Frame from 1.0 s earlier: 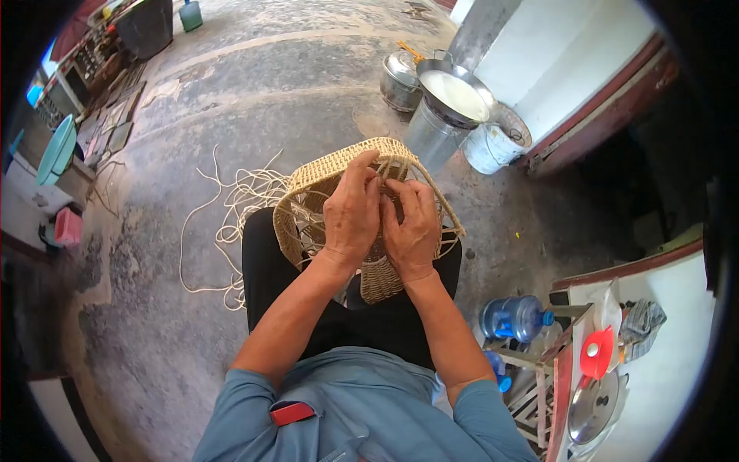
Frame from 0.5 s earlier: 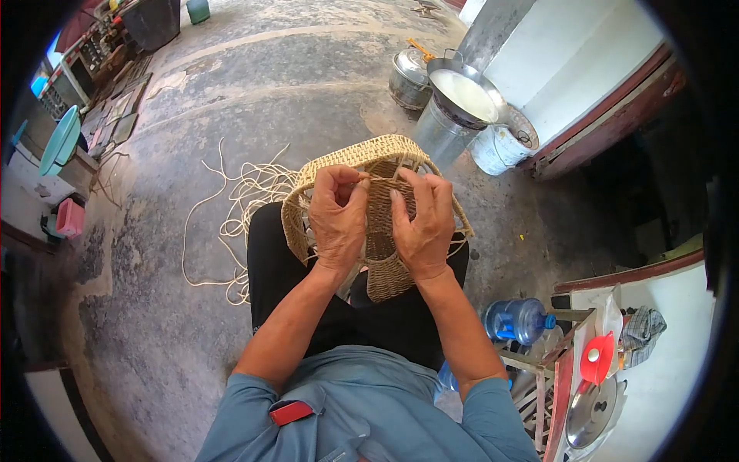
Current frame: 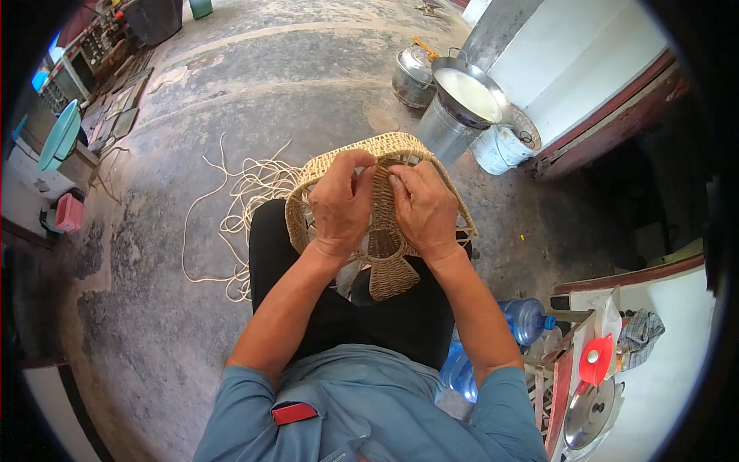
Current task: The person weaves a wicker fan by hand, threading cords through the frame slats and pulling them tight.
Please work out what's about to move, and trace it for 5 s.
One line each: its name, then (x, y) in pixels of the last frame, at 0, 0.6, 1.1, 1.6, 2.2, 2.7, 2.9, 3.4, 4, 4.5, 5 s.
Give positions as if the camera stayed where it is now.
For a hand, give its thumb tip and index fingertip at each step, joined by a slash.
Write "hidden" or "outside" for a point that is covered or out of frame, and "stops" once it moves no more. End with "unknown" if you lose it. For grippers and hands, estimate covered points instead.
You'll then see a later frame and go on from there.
woven wicker fan frame: (379, 209) (379, 208) (384, 210) (381, 211) (391, 211) stops
left hand: (371, 170)/(366, 162) (372, 171)/(371, 159) (387, 163)/(391, 153) (370, 188)/(374, 175) (377, 189)/(387, 173) (368, 190)/(391, 174) (364, 191)/(391, 174) (371, 183)/(392, 169) (373, 186)/(389, 174) (377, 181)/(384, 172) (378, 177)/(386, 170)

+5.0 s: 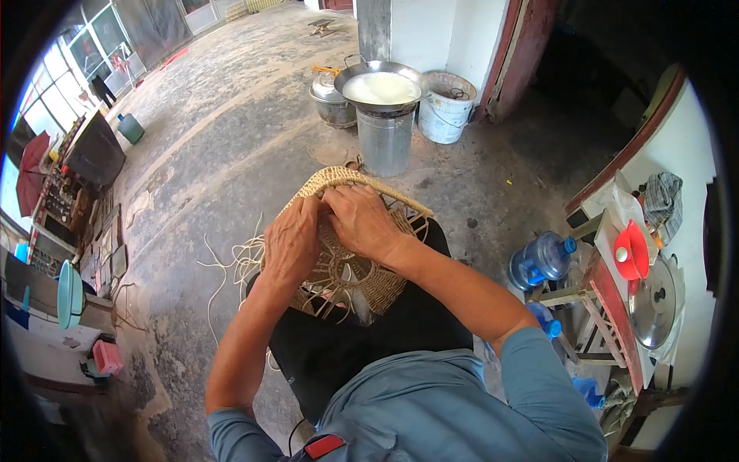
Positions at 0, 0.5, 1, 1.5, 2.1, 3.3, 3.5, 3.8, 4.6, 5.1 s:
woven wicker fan frame: (342, 241) (342, 241) (344, 240) (337, 243) (347, 240) (361, 242) (355, 242) (352, 238) (337, 244) (332, 244)
left hand: (313, 218)/(315, 209) (315, 223)/(314, 216) (315, 236)/(322, 216) (315, 232)/(317, 218) (311, 240)/(322, 215) (316, 227)/(318, 212) (326, 228)/(331, 210) (331, 232)/(335, 217) (321, 224)/(322, 216) (304, 225)/(304, 216)
right hand: (335, 211)/(330, 207) (330, 211)/(330, 206) (333, 213)/(331, 206) (336, 208)/(332, 208) (335, 213)/(331, 207) (325, 218)/(327, 211) (329, 216)/(328, 211) (333, 214)/(333, 211) (333, 216)/(328, 211) (320, 219)/(320, 215)

